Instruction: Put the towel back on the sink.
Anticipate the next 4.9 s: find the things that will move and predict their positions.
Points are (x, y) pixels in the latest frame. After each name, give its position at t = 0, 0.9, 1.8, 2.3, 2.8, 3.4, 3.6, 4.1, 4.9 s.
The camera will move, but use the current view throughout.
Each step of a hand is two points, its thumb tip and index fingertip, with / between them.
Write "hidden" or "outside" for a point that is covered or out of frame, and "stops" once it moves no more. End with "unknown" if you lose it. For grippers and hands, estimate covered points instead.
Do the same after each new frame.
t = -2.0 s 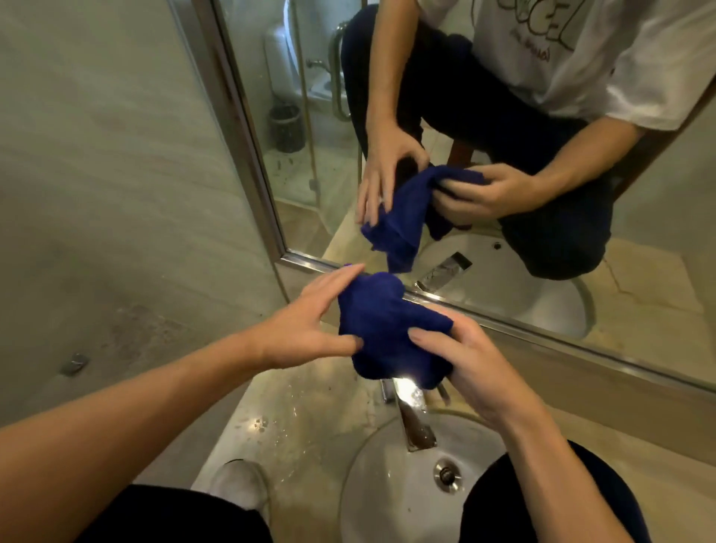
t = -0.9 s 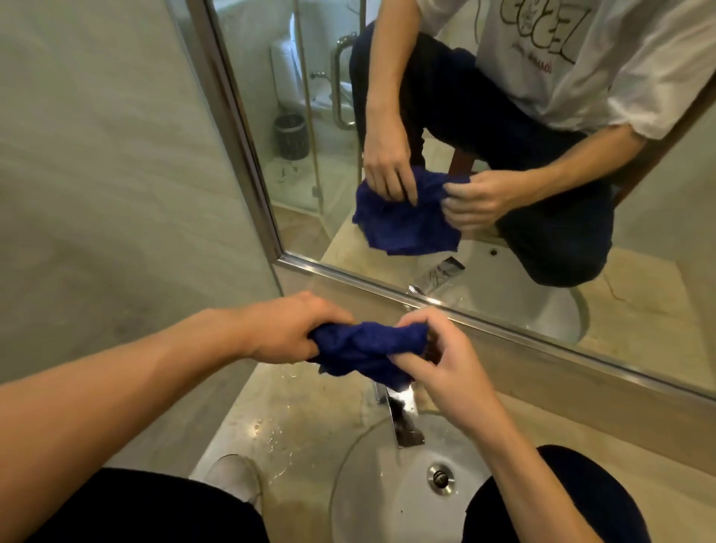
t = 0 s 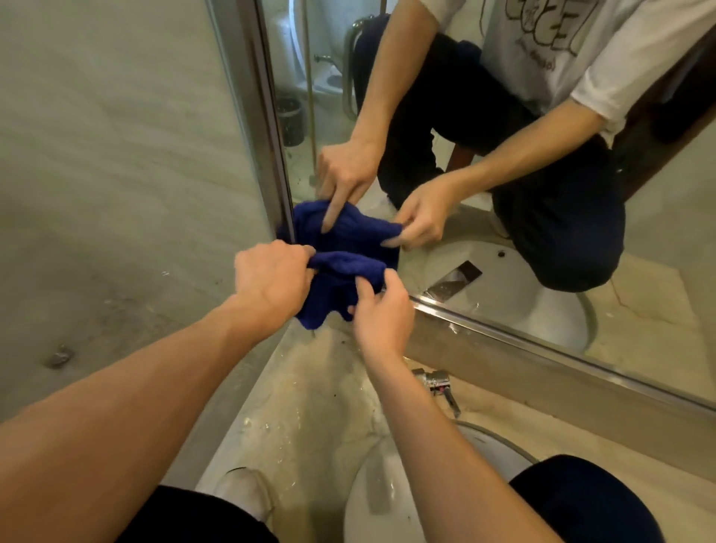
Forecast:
blue towel: (338, 284) (335, 282) (406, 308) (419, 313) (534, 356) (445, 323) (471, 332) (577, 381) (566, 370)
left hand: (317, 258)/(311, 254) (320, 260)/(312, 265) (391, 289)/(373, 292) (405, 297)/(392, 298) (520, 337)/(495, 339) (428, 304)/(403, 303) (458, 316)/(426, 315) (567, 365)/(557, 362) (557, 345)/(518, 344)
right hand: (359, 273)/(361, 283) (367, 289)/(374, 299) (444, 317)/(452, 323) (458, 324)/(469, 329) (580, 372)/(591, 374) (481, 334)/(493, 338) (513, 347)/(528, 350) (632, 399)/(635, 389) (620, 383)/(632, 386)

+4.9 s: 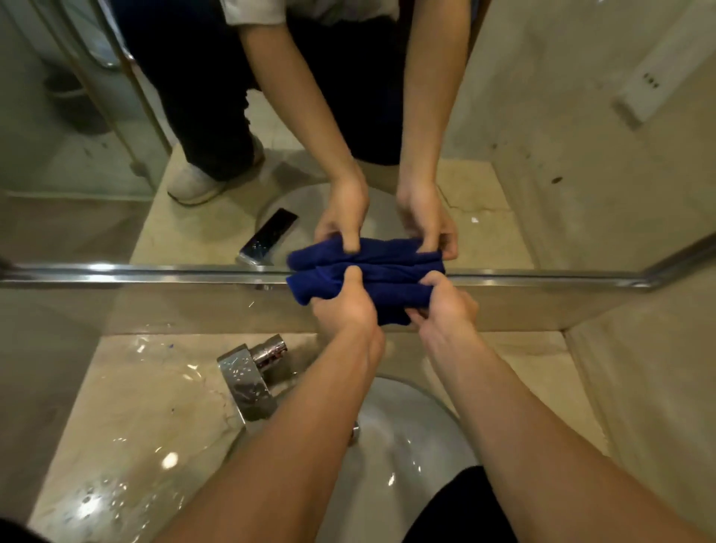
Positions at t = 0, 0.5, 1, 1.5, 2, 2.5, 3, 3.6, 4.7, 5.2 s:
blue towel: (371, 289) (304, 295) (316, 258) (418, 297) (417, 283) (330, 269) (388, 283) (478, 318) (568, 337) (557, 352)
left hand: (355, 267)/(331, 279) (279, 272)/(270, 286) (304, 246)/(265, 236) (411, 288)/(380, 275) (393, 274)/(379, 265) (292, 257)/(268, 246) (373, 263)/(335, 256) (460, 281)/(435, 290) (513, 337)/(518, 283) (509, 300)/(533, 248)
right hand: (416, 283)/(425, 282) (349, 286)/(349, 279) (355, 272)/(352, 267) (465, 280)/(454, 278) (460, 261)/(479, 265) (384, 254)/(405, 252) (433, 262)/(456, 273) (525, 297)/(527, 302) (685, 219)/(643, 229) (711, 330)/(662, 323)

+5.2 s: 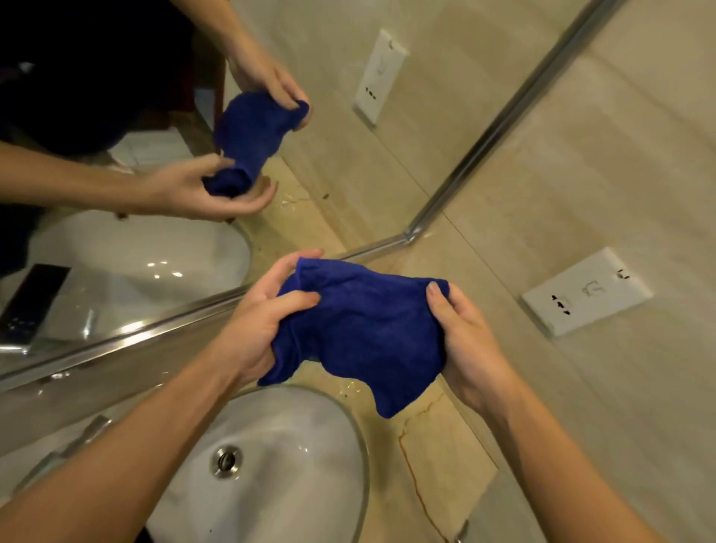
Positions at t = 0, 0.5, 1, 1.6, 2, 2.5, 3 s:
blue towel: (360, 327) (388, 341) (396, 359) (406, 341) (392, 360) (398, 377) (366, 341)
left hand: (319, 303)/(324, 256) (355, 312)/(363, 291) (372, 338)/(378, 339) (369, 338)/(373, 320) (337, 323)/(352, 322) (401, 342)/(389, 342) (325, 328)/(329, 333)
right hand: (428, 282)/(408, 284) (461, 303)/(435, 298) (472, 324)/(436, 320) (449, 361)/(450, 327) (449, 385)/(469, 378) (415, 384)/(429, 370) (394, 325)/(408, 313)

